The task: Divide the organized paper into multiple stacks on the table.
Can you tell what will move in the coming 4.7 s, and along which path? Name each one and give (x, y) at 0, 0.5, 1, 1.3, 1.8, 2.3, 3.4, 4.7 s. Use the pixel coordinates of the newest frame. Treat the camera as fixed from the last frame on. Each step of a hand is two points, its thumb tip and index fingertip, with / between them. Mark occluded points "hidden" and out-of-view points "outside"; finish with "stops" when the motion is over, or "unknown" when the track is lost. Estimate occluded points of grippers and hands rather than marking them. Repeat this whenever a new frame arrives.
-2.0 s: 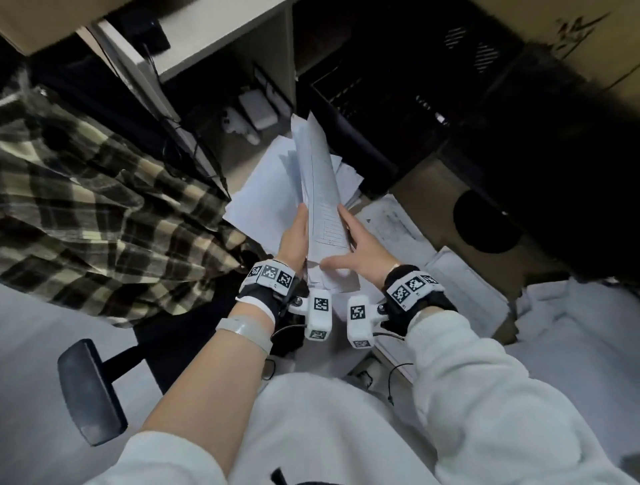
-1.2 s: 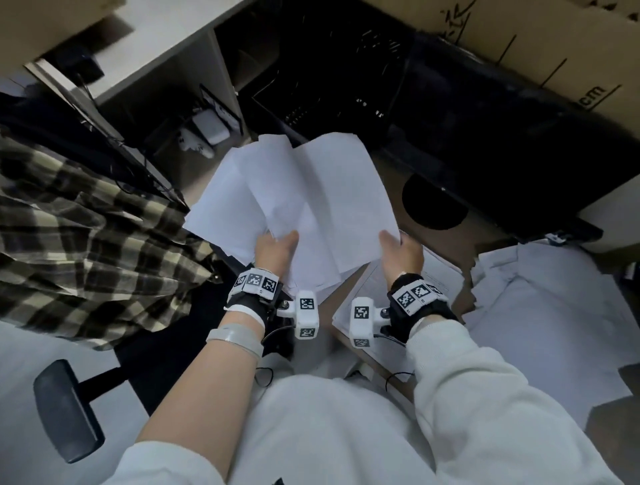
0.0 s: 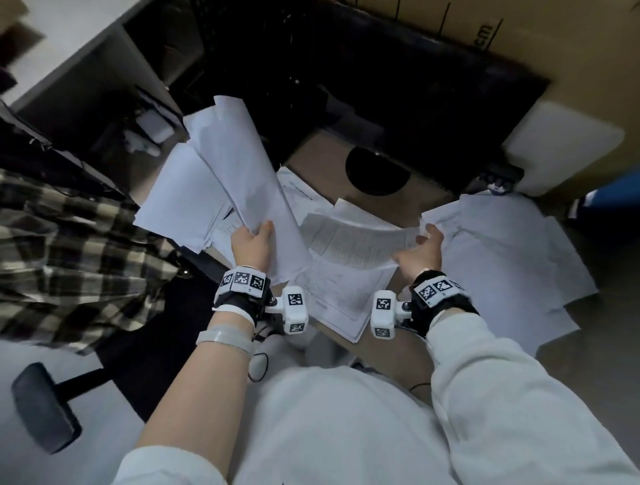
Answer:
curled bundle of white papers: (247, 185) (282, 170) (314, 165) (306, 178) (299, 221) (291, 204) (325, 213) (252, 211)
printed form sheet: (358, 240) (374, 238) (404, 240) (397, 249) (387, 286) (356, 272) (365, 263) (371, 235)
left hand: (268, 223)/(265, 223) (293, 206)/(292, 215) (316, 195)/(312, 200) (310, 211)/(310, 213) (305, 257)/(301, 255) (299, 238)/(296, 238) (319, 234)/(315, 238) (252, 241)/(257, 251)
right hand: (398, 253)/(423, 228) (418, 247)/(412, 249) (439, 264)/(445, 267) (416, 282)/(419, 284) (414, 326)/(409, 324) (406, 260)/(404, 248) (384, 257)/(397, 260) (267, 258)/(283, 235)

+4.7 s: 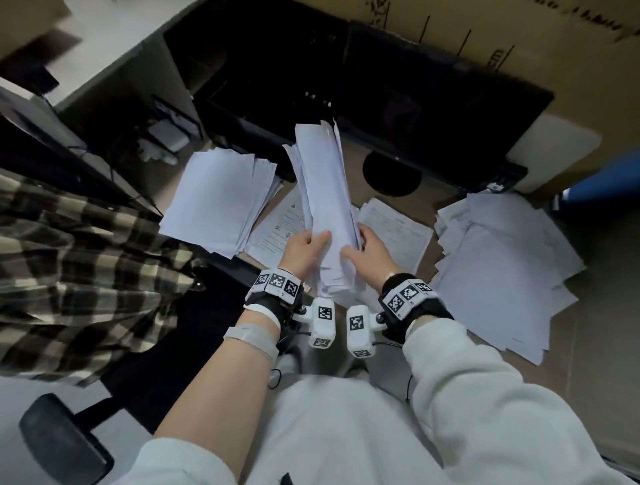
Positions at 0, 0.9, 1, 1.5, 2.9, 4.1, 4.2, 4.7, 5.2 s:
curled bundle of white papers: (325, 205) (311, 192) (314, 191) (297, 184) (248, 207) (172, 205) (185, 206) (233, 211) (246, 202)
white sheet with lines of text: hidden hidden hidden hidden (303, 213) (208, 177) stops
left hand: (330, 232)/(332, 242) (324, 228)/(323, 230) (329, 224)/(329, 225) (312, 211)/(314, 212) (262, 238)/(258, 241) (178, 226)/(180, 235) (188, 225)/(192, 231) (235, 236)/(238, 242) (248, 225)/(246, 232)
right hand: (341, 249)/(347, 228) (357, 220)/(348, 221) (362, 217)/(353, 217) (347, 218)/(340, 203) (328, 234)/(332, 242) (220, 220)/(226, 216) (212, 217)/(225, 213) (299, 230)/(301, 239) (348, 261)/(350, 265)

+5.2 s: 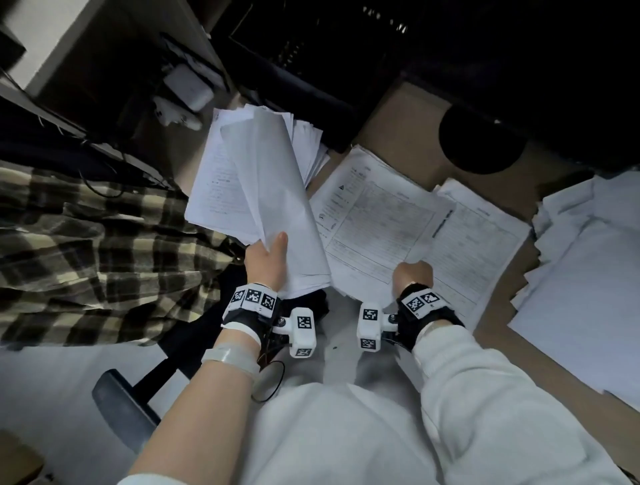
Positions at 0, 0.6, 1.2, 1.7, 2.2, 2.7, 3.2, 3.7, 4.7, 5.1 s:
curled bundle of white papers: (280, 200) (386, 202) (323, 201) (188, 209) (190, 200) (261, 197) (290, 205) (347, 207) (379, 197) (316, 175)
white sheet with lines of text: (222, 180) (222, 180) (222, 180) (239, 169) (252, 164) (360, 193) (371, 214) (395, 186) stops
left hand: (283, 234)/(282, 237) (380, 236)/(373, 239) (327, 237)/(318, 241) (194, 242)/(198, 253) (193, 237)/(199, 243) (261, 229)/(264, 235) (289, 240)/(290, 244) (358, 245)/(346, 246) (372, 192)/(399, 208) (319, 233)/(321, 227)
right hand: (407, 270)/(409, 271) (487, 299)/(482, 299) (434, 258)/(458, 254) (260, 236)/(263, 250) (263, 229)/(266, 238) (369, 259)/(371, 265) (365, 285)/(361, 289) (371, 247)/(379, 228) (403, 226)/(397, 206) (425, 236)/(420, 235)

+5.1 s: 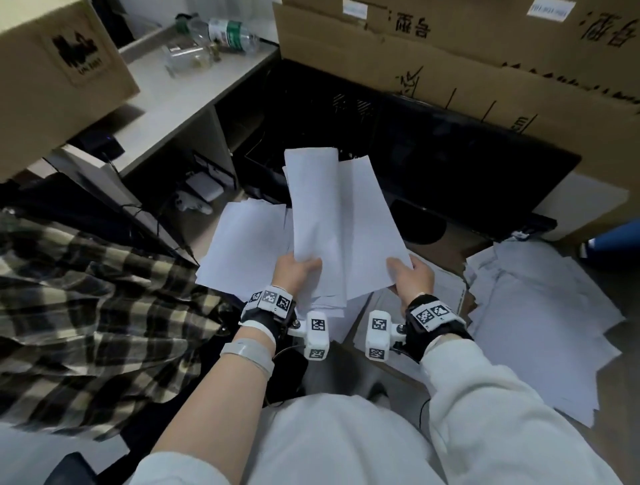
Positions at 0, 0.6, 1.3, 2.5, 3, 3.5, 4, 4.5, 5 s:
curled bundle of white papers: (317, 225) (292, 250) (201, 258) (276, 248) (281, 250) (177, 260) (211, 245) (219, 248) (207, 239)
blank white sheet: (368, 225) (351, 254) (274, 236) (238, 244) (238, 244) hidden hidden hidden hidden
blank white sheet: hidden hidden hidden (301, 227) (325, 227) (242, 236) (239, 210) (239, 210) hidden
blank white sheet: hidden hidden hidden hidden hidden hidden hidden (252, 248) (263, 241)
left hand: (319, 264)/(320, 261) (296, 282)/(297, 281) (217, 291)/(218, 291) (281, 253)/(293, 266) (287, 281)/(290, 282) (188, 287)/(188, 297) (226, 254)/(218, 263) (223, 246)/(228, 254) (207, 260)/(212, 269)
right hand: (390, 262)/(387, 260) (373, 306)/(373, 307) (302, 279)/(308, 277) (312, 258)/(309, 260) (349, 261)/(356, 268) (283, 263)/(279, 269) (234, 285)/(239, 241) (245, 243)/(250, 250) (277, 259)/(283, 263)

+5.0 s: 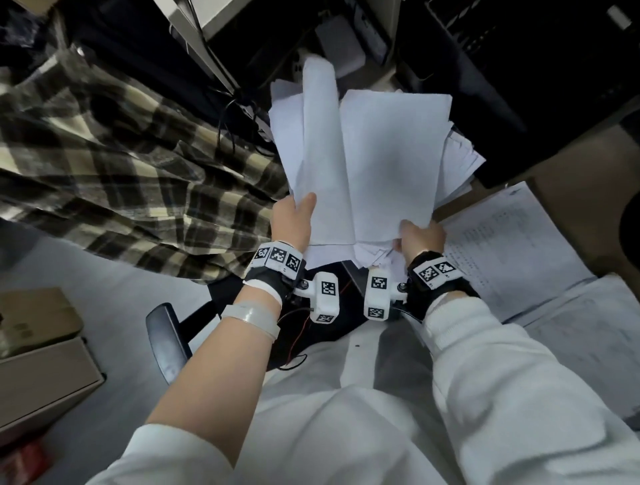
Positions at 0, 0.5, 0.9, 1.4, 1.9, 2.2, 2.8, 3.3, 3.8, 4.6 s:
curled bundle of white papers: (318, 165) (328, 183) (334, 189) (335, 188) (395, 199) (443, 222) (606, 311) (605, 308) (498, 335) (510, 301)
blank white sheet: (393, 165) (347, 163) stops
printed form sheet: hidden hidden hidden (387, 198) (445, 218) (495, 251) (600, 362) (615, 368) stops
left hand: (310, 196)/(313, 212) (326, 181)/(330, 185) (337, 188)/(338, 199) (351, 210)/(350, 212) (373, 239)/(371, 244) (417, 260)/(426, 261) (568, 348)/(554, 342) (608, 354)/(551, 325) (497, 331)/(494, 337) (493, 351)/(476, 334)
right hand: (404, 222)/(408, 222) (338, 240)/(362, 184) (345, 244)/(361, 194) (381, 211)/(382, 213) (452, 245)/(445, 257) (512, 308)/(500, 324) (618, 437)/(609, 434) (584, 389)/(620, 355) (492, 413)/(534, 354) (582, 384)/(578, 371)

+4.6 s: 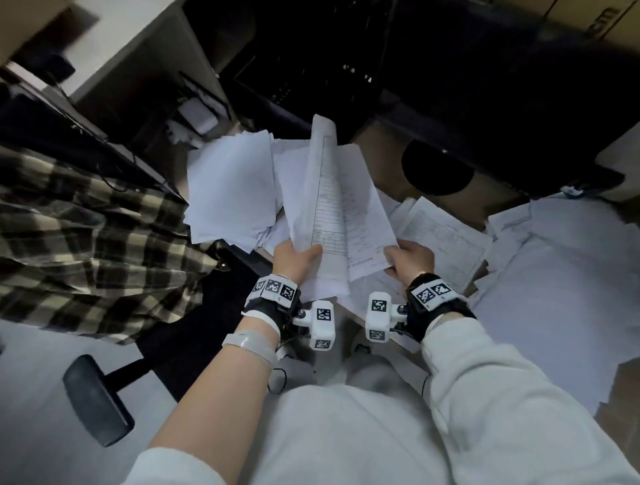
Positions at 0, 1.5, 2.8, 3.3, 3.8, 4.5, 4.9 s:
curled bundle of white papers: (316, 208) (227, 174) (259, 194) (310, 210) (388, 211) (359, 212) (395, 219)
white sheet with lines of text: (362, 212) (303, 183) (332, 201) stops
printed form sheet: hidden hidden (280, 177) (346, 205) (502, 240) (444, 248) (444, 248)
left hand: (320, 245)/(313, 243) (231, 208)/(233, 207) (266, 223)/(266, 228) (305, 236)/(301, 233) (384, 238)/(376, 234) (360, 243)/(351, 237) (384, 231)/(381, 245)
right hand: (387, 251)/(383, 245) (332, 247)/(332, 259) (272, 221)/(296, 204) (358, 239)/(349, 244) (523, 269)/(522, 262) (387, 252)/(390, 263) (398, 230)/(401, 233)

